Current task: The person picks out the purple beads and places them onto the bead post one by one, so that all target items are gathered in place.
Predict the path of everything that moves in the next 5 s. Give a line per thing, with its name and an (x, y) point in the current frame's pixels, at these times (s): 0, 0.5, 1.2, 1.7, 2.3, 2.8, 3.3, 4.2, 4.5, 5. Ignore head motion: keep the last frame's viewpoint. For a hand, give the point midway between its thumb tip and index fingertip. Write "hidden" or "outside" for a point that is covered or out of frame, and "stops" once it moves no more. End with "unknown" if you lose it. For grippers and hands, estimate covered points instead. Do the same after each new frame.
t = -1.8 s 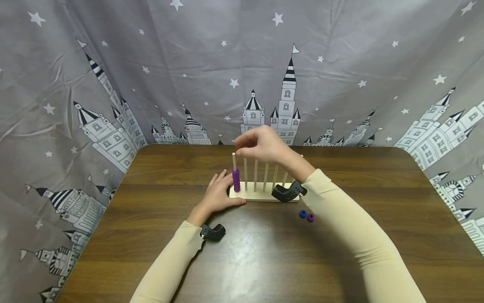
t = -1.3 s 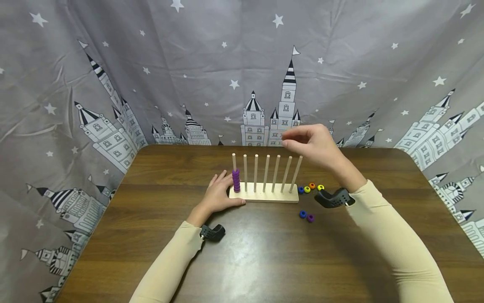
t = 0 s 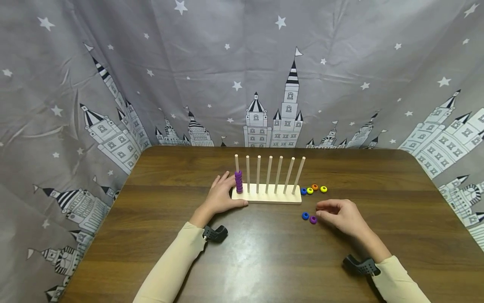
purple bead: (313, 220) (313, 220) (312, 220) (313, 220) (313, 219) (314, 216) (316, 207) (319, 171) (314, 161) (302, 149)
right hand: (308, 210) (305, 215) (302, 217) (301, 218) (301, 218) (302, 217) (305, 208) (308, 173) (302, 163) (291, 150)

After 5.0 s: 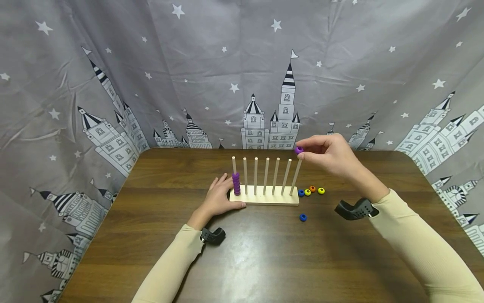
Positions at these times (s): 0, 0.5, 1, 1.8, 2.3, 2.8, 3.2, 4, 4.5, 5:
purple bead: (299, 151) (280, 141) (260, 141) (240, 148) (233, 153) (233, 155) (233, 157) (233, 160) (233, 161) (235, 172)
right hand: (288, 151) (269, 142) (251, 142) (230, 149) (224, 154) (223, 156) (223, 159) stops

